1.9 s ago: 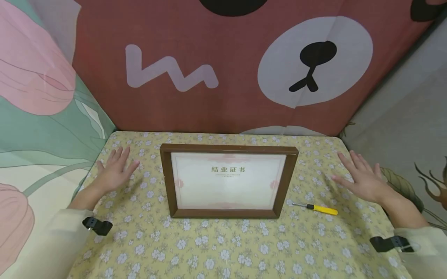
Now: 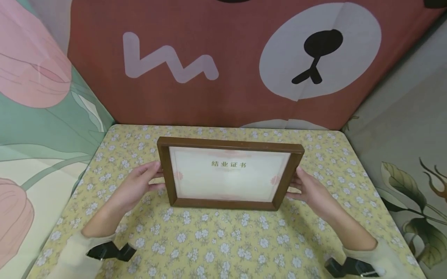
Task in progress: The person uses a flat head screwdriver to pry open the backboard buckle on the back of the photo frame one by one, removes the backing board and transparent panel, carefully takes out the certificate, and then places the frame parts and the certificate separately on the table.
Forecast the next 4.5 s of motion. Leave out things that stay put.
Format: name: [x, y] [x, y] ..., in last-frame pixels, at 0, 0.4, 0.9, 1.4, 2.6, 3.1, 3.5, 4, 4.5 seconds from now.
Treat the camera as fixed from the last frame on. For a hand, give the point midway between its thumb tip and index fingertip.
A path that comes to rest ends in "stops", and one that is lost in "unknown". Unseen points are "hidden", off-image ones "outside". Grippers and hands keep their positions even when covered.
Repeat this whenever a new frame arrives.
brown wooden photo frame: [228, 174] [231, 166] [234, 169] [226, 174] [222, 182] stops
left hand: [165, 164] [169, 155] [172, 161] [167, 167] [176, 175] [176, 179] stops
right hand: [293, 167] [298, 157] [295, 163] [285, 165] [271, 174] [270, 175] [272, 175] [301, 181] [320, 190]

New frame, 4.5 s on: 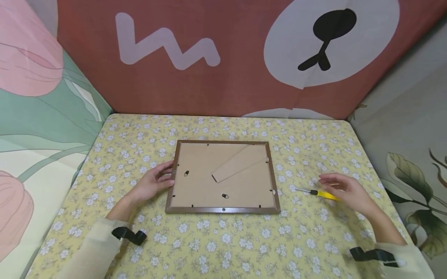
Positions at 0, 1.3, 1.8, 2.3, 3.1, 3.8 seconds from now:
yellow-handled flat head screwdriver: [318, 193] [313, 178] [268, 163] [231, 162] [201, 161] [196, 161]
right hand: [323, 183] [322, 179] [279, 166] [240, 162] [208, 161] [203, 162]

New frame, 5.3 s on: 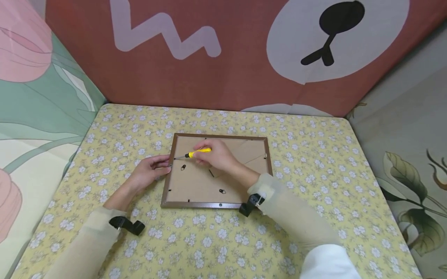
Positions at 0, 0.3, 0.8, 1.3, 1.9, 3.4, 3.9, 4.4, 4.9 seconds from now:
yellow-handled flat head screwdriver: [191, 154] [190, 153] [178, 145] [159, 147] [195, 155] [193, 184] [192, 184] [186, 181] [169, 175]
left hand: [172, 162] [173, 163] [172, 162] [172, 164] [172, 163] [170, 173] [169, 179] stops
right hand: [195, 153] [191, 150] [173, 147] [159, 151] [200, 152] [199, 184] [197, 184] [186, 181] [167, 180]

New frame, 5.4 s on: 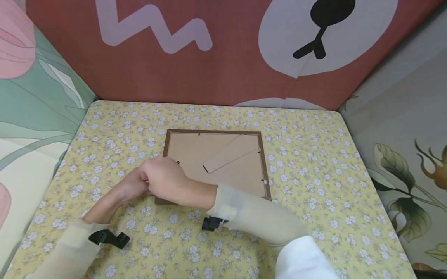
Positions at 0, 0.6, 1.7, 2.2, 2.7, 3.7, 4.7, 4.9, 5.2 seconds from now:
yellow-handled flat head screwdriver: [170, 175] [181, 179] [270, 162] [307, 160] [309, 164] stops
left hand: [162, 182] [162, 176] [162, 176] [162, 177] [163, 176] [162, 188] [156, 176] [155, 167] [156, 152]
right hand: [155, 182] [182, 176] [280, 159] [312, 158] [314, 162] [294, 142] [263, 143] [265, 150] [265, 163]

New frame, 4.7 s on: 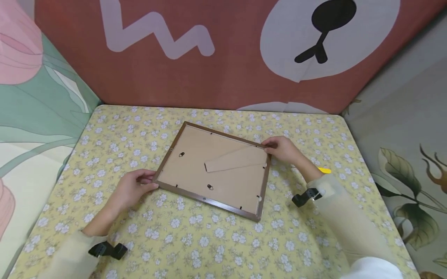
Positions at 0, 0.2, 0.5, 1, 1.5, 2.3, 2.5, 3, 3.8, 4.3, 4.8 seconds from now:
yellow-handled flat head screwdriver: [321, 170] [321, 170] [321, 170] [321, 170] [321, 170] [321, 170] [321, 170] [310, 165] [297, 151] [264, 138] [234, 135]
left hand: [158, 179] [157, 171] [158, 156] [172, 137] [187, 128] [177, 153] [179, 160] [184, 166] stops
right hand: [265, 147] [267, 154] [268, 167] [263, 189] [255, 198] [302, 165] [316, 164] [317, 169] [305, 153] [273, 138] [242, 134]

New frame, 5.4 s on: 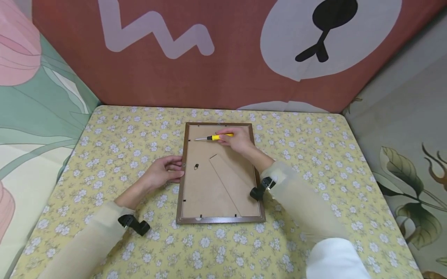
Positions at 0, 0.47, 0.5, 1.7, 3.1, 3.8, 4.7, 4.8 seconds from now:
yellow-handled flat head screwdriver: [213, 137] [208, 139] [208, 139] [208, 138] [206, 134] [200, 129] hidden hidden
right hand: [219, 135] [214, 137] [214, 137] [214, 137] [210, 130] [202, 124] [175, 126] [176, 126]

